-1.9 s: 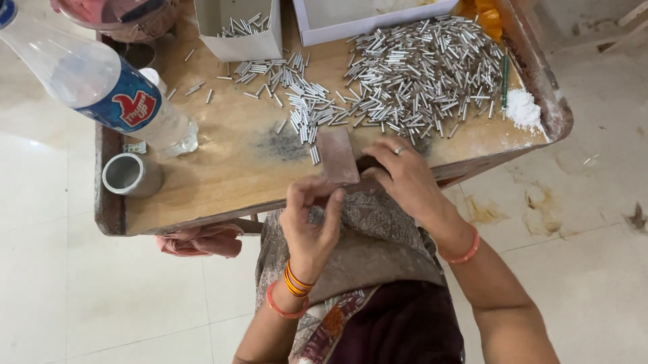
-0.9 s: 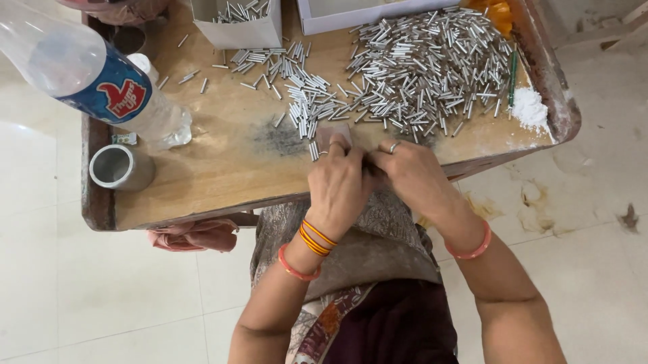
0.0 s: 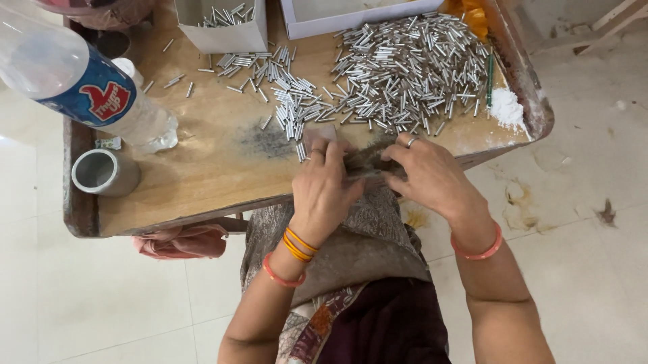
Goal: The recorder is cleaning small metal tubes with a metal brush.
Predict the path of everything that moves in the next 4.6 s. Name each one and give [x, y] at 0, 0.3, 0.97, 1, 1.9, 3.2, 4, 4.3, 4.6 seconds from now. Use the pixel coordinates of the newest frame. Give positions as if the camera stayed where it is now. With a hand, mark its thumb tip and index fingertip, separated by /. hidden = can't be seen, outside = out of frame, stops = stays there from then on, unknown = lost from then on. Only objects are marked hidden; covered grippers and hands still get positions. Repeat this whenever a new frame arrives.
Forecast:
small silver metal tube: hidden [333, 199] [351, 215] [349, 215] [350, 200] [338, 209] [336, 210] [299, 200] [303, 197]
left hand: [357, 181]/[345, 150] [340, 203]/[330, 188] [345, 212]/[330, 187] [344, 212]/[330, 188] [347, 202]/[338, 181] [335, 211]/[298, 192] [332, 208]/[298, 190] [313, 201]/[293, 187] [306, 199]/[289, 192]
right hand: [388, 174]/[390, 158] [384, 182]/[386, 176] [354, 221]/[356, 211] [354, 219]/[356, 211] [367, 197]/[365, 193] [351, 213]/[347, 203] [347, 215]/[344, 197] [368, 160]/[374, 151] [358, 168]/[356, 158]

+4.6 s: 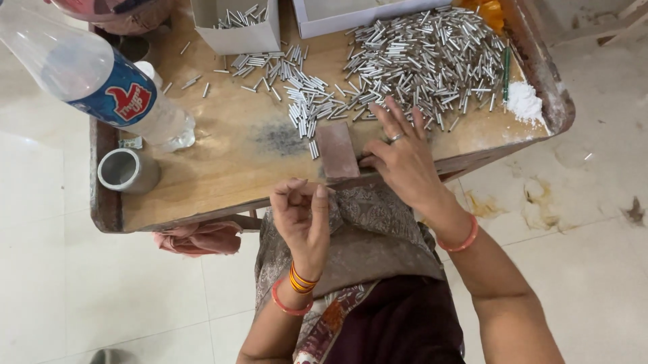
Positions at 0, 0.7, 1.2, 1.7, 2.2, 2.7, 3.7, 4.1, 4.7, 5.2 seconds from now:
small silver metal tube: [315, 189] hidden hidden hidden hidden [380, 195] [284, 134] [274, 128] stops
small silver metal tube: hidden hidden hidden hidden hidden hidden hidden [292, 136] [366, 200] [359, 201]
left hand: [318, 191]/[302, 183] [366, 174]/[366, 122] [367, 166]/[362, 150] [369, 162]/[366, 156] [370, 185]/[355, 150] [378, 198]/[355, 164] [295, 142]/[292, 138] [291, 142]/[289, 140] [361, 203]/[330, 177] [351, 200]/[318, 188]
right hand: [371, 161]/[369, 151] [396, 146]/[380, 129] [378, 162]/[372, 149] [383, 160]/[384, 152] [400, 171]/[402, 156] [384, 204]/[387, 197] [394, 158]/[393, 157] [390, 160]/[389, 157] [380, 195]/[378, 192] [370, 208]/[366, 189]

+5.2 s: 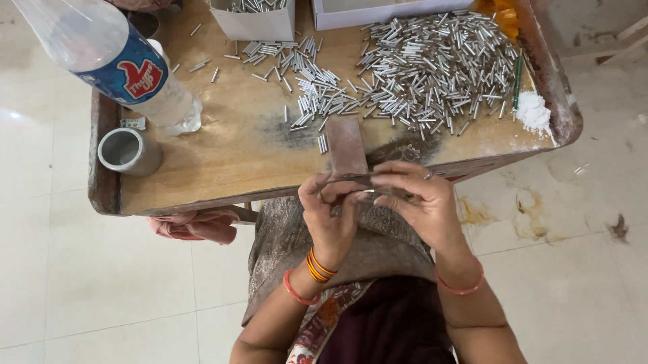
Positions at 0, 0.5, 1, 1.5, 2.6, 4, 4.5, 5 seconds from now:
small silver metal tube: [367, 191] [361, 195] [357, 192] [366, 199] [340, 195] [359, 197] [314, 191] [325, 190]
left hand: [357, 190]/[326, 175] [354, 195]/[319, 175] [355, 196]/[361, 185] [362, 202]/[373, 195] [338, 195]/[345, 190] [357, 202]/[334, 186] [319, 191]/[309, 189] [328, 191]/[319, 191]
right hand: [377, 199]/[375, 179] [368, 203]/[368, 193] [388, 194]/[386, 167] [380, 191]/[380, 187] [395, 170]/[399, 174] [367, 207]/[365, 193] [380, 172]/[386, 141] [421, 143]/[405, 115]

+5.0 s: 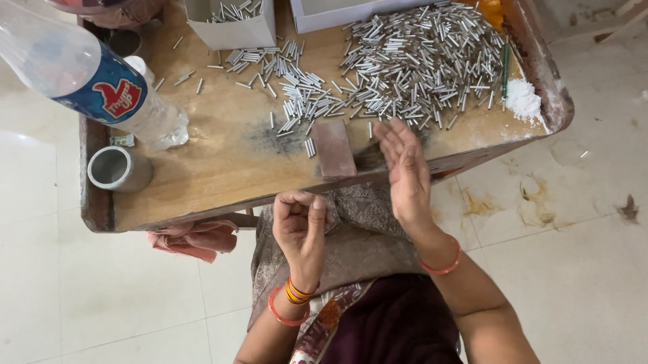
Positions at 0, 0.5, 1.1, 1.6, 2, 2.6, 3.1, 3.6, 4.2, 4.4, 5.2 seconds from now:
small silver metal tube: [315, 200] [321, 194] [337, 190] [350, 188] [360, 186] [377, 199] [342, 201] [354, 216] [283, 128] hidden hidden
small silver metal tube: hidden hidden hidden hidden hidden hidden hidden hidden hidden [340, 175] [358, 199]
left hand: [318, 201]/[309, 201] [321, 198]/[314, 192] [370, 171]/[366, 154] [369, 171]/[362, 150] [364, 195]/[353, 174] [374, 197]/[341, 169] [340, 201]/[303, 179] [348, 211]/[334, 187] [288, 135]/[284, 134] [336, 180]/[335, 172] [354, 203]/[311, 185]
right hand: [410, 147]/[393, 119] [370, 173]/[369, 157] [376, 170]/[379, 156] [404, 164]/[406, 156] [402, 171]/[403, 164] [378, 212]/[387, 195] [383, 221]/[390, 210] [367, 210]/[362, 206] [391, 158]/[391, 155] [384, 181]/[382, 178] [366, 196]/[371, 192]

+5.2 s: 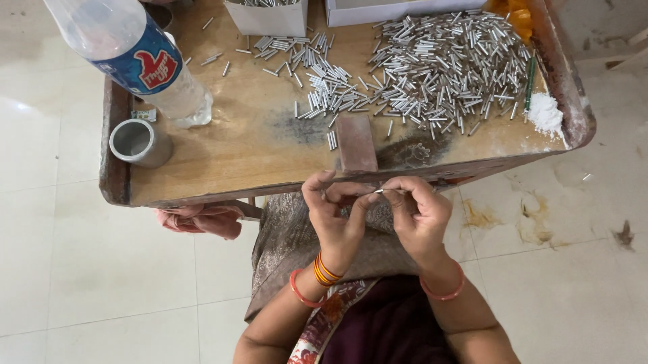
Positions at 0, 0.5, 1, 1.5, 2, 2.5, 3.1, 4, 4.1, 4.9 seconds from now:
small bunch of metal tubes: [331, 91] [331, 91] [331, 91] [331, 91] [331, 91] [331, 91] [339, 84] [316, 89] [317, 92] [299, 101]
small silver metal tube: [377, 192] [366, 195] [364, 199] [364, 201] [262, 121] [268, 124] hidden hidden hidden hidden
left hand: [372, 195]/[332, 174] [358, 195]/[325, 179] [357, 201]/[323, 181] [359, 202]/[329, 184] [271, 119]/[266, 121] [278, 122]/[271, 120] [363, 95]/[363, 71] [335, 102]/[343, 74] [333, 105]/[345, 80] [316, 153]/[263, 70]
right hand: [384, 190]/[390, 186] [376, 199]/[375, 191] [378, 212]/[374, 179] [377, 203]/[370, 191] [391, 133]/[395, 113] [399, 100]/[403, 95] [387, 105]/[382, 85] [366, 97]/[370, 93] [358, 98]/[360, 93] [312, 79]/[309, 70]

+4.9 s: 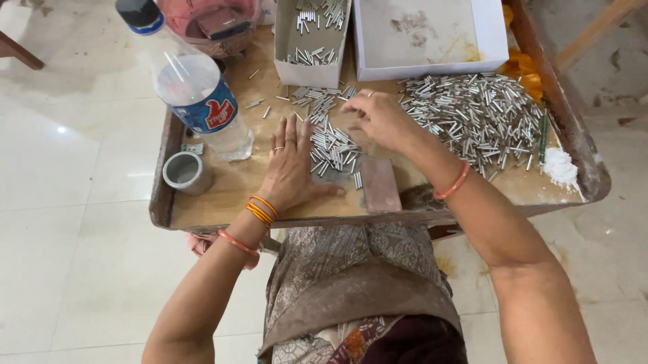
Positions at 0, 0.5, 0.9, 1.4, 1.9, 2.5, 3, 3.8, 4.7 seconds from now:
clear plastic bottle with blue label: [197, 96] [197, 96] [197, 96] [197, 96] [197, 111] [189, 111] [190, 107] [197, 101] [197, 101]
small shiny steel cup: [217, 66] [217, 66] [217, 66] [217, 66] [217, 66] [213, 71] [245, 87] [264, 88] [364, 252]
left hand: [344, 193]/[302, 117] [346, 171]/[315, 101] [340, 162]/[316, 121] [264, 133]/[170, 131] [241, 125]/[161, 113] [236, 131]/[157, 124] [238, 129]/[158, 121] [209, 141]/[156, 131] [340, 244]/[354, 223]
right hand: [345, 127]/[342, 119] [341, 130]/[326, 108] [351, 141]/[325, 124] [360, 138]/[348, 126] [283, 120]/[280, 106] [218, 80]/[221, 78] [258, 90]/[251, 84] [266, 107]/[255, 79] [378, 286]/[384, 224]

